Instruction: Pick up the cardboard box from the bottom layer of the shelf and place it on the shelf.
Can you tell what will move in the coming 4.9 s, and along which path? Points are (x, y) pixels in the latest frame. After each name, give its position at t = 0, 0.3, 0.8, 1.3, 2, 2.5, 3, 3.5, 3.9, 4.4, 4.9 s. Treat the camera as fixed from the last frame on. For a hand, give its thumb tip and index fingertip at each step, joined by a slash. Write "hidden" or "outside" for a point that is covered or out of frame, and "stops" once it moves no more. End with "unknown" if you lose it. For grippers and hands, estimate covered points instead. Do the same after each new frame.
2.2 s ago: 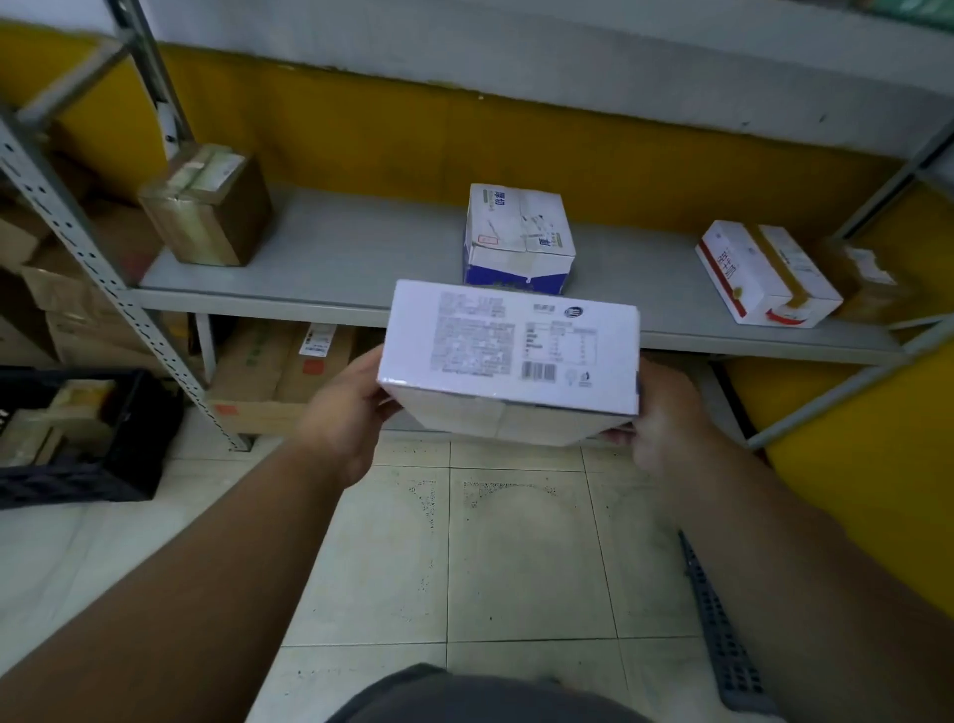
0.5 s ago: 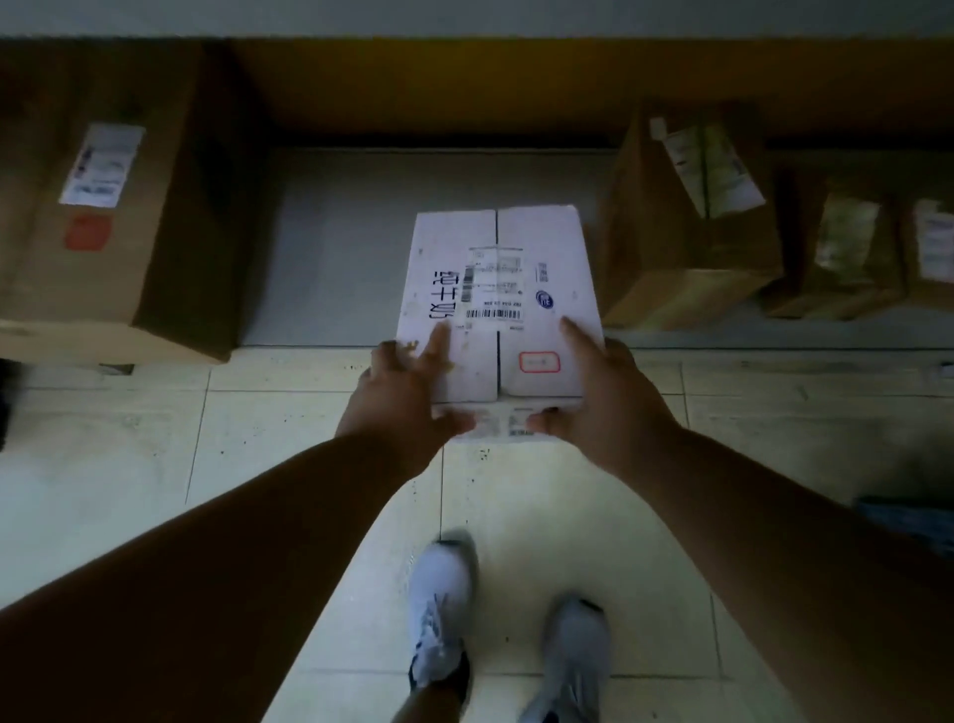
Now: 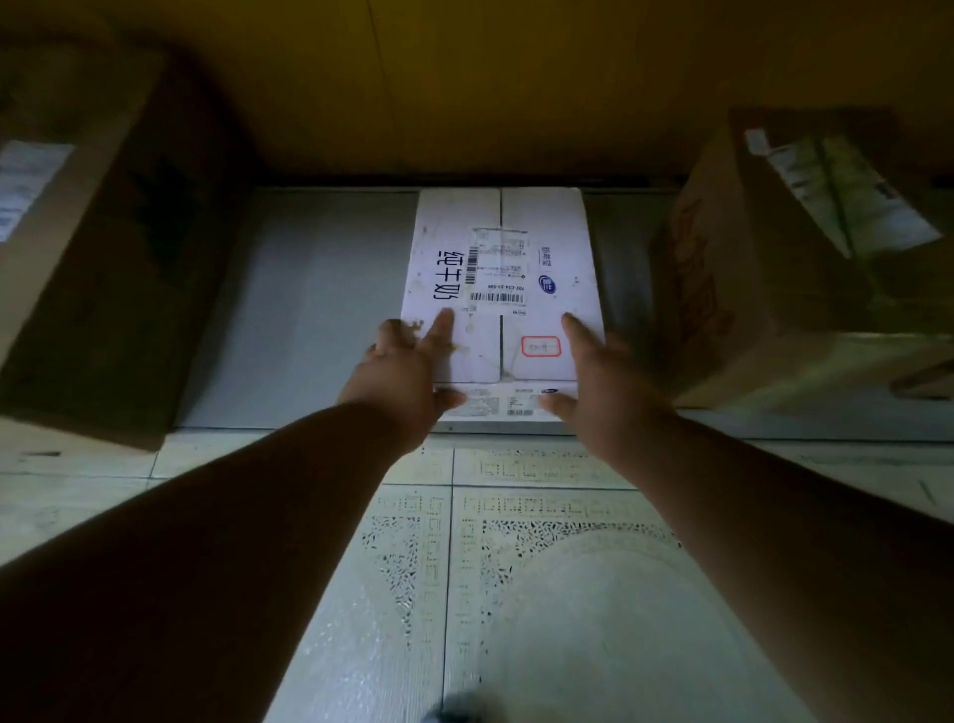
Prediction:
tall brown cardboard box with red characters: (805, 261) (805, 261) (805, 261) (790, 244) outside hidden hidden hidden hidden hidden hidden
left hand: (459, 392)/(446, 305) (452, 394)/(447, 314) (655, 449)/(666, 377) (883, 285)/(785, 242) unknown
right hand: (540, 394)/(566, 306) (538, 394)/(560, 318) (664, 454)/(684, 374) (905, 313)/outside unknown

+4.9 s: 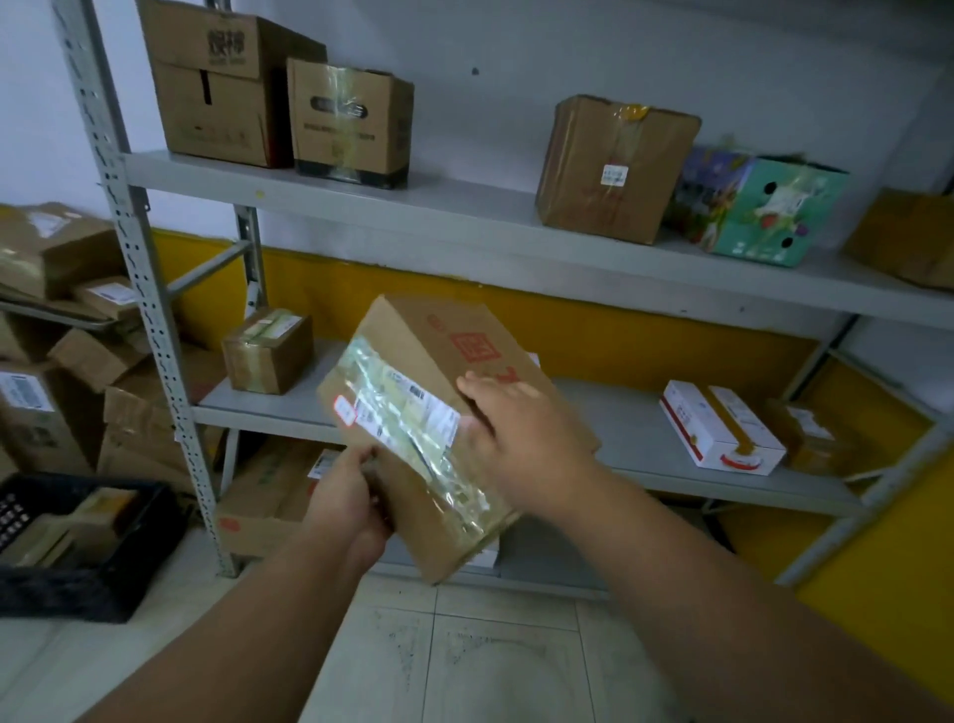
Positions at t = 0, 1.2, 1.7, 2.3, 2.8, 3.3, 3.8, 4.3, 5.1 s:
tall brown cardboard box with red characters: (452, 429) (490, 534) (580, 591) (599, 570) (559, 522) stops
worn brown box with yellowish tape: (629, 540) (629, 540) (629, 540) (629, 540) (629, 540) (629, 540) (629, 540) (629, 542) (683, 580)
left hand: (381, 449)/(391, 451) (430, 398)/(456, 437) (555, 542)/(554, 542) (578, 585)/(571, 564) (560, 542)/(536, 519) (555, 529)/(535, 505) (588, 558)/(583, 534) (622, 567)/(619, 552) (679, 577)/(661, 582)
right hand: (464, 408)/(454, 371) (540, 419)/(527, 448) (615, 561)/(616, 562) (615, 595)/(630, 588) (569, 538)/(587, 524) (571, 525)/(587, 511) (589, 542)/(601, 526) (634, 564)/(650, 558) (691, 611)/(706, 608)

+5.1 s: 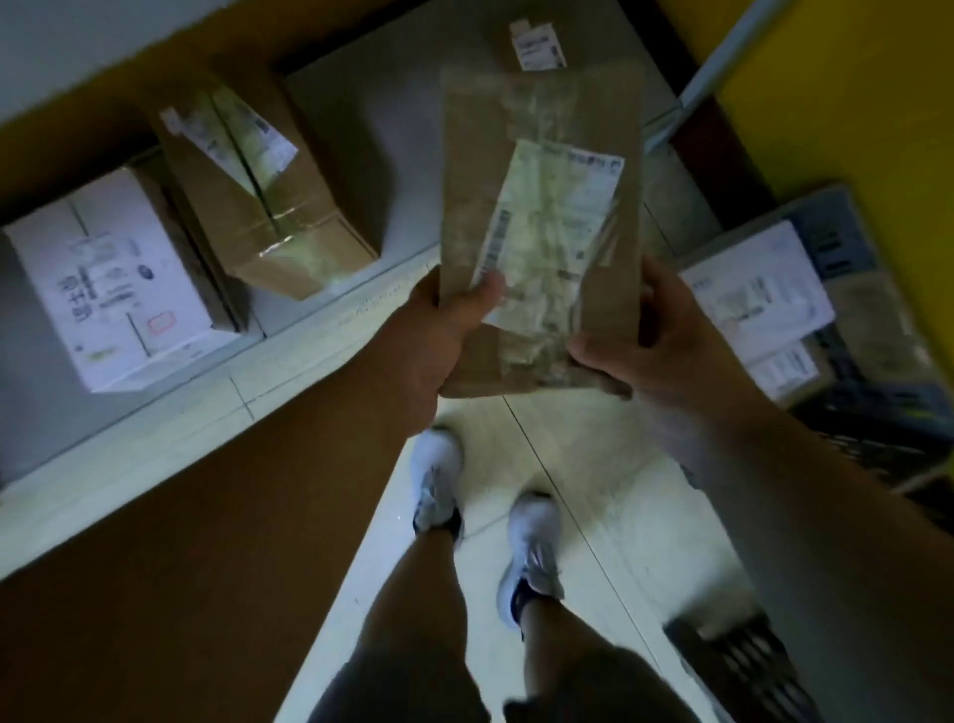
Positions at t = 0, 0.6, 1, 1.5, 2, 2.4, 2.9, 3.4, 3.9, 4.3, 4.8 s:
worn brown box with yellowish tape: (540, 231) hidden hidden hidden hidden hidden hidden hidden hidden (506, 253) (454, 165)

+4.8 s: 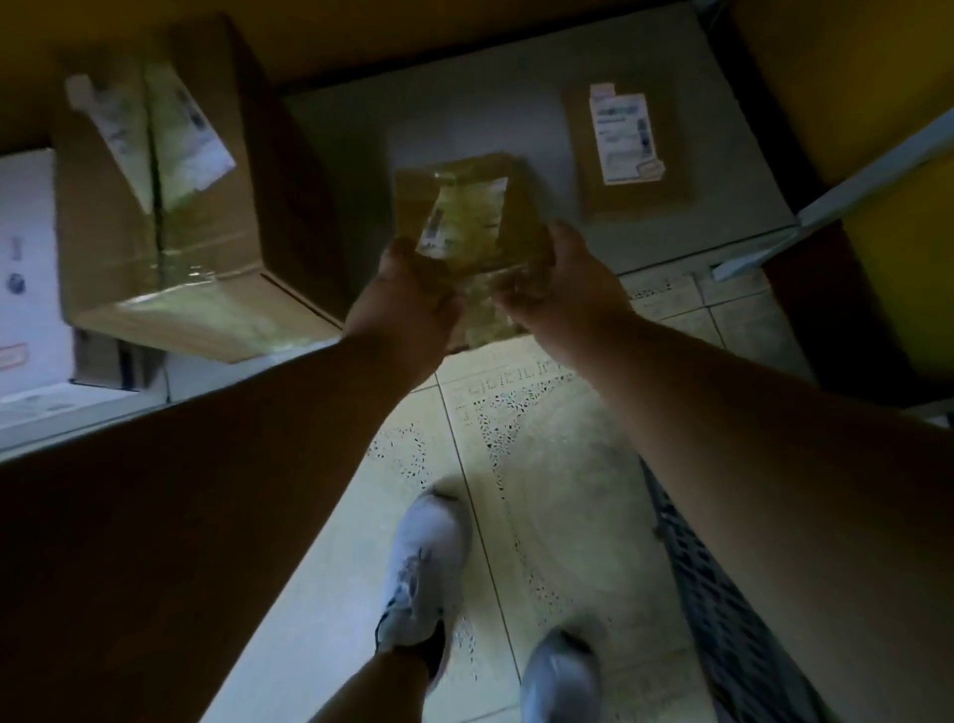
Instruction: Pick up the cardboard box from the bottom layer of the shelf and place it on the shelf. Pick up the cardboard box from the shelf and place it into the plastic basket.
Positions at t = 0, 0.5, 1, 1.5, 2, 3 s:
worn brown box with yellowish tape: (470, 239) (468, 179) (480, 168) stops
small flat brown box with white label and red stickers: (628, 145) (628, 145) (628, 145) (628, 146) (803, 265) hidden
left hand: (460, 297)/(417, 245) (445, 257)/(413, 201) (542, 276)/(542, 225) unknown
right hand: (484, 297)/(530, 228) (508, 244)/(524, 177) (577, 269)/(588, 227) (652, 213)/(670, 190) (925, 319)/(870, 346) unknown

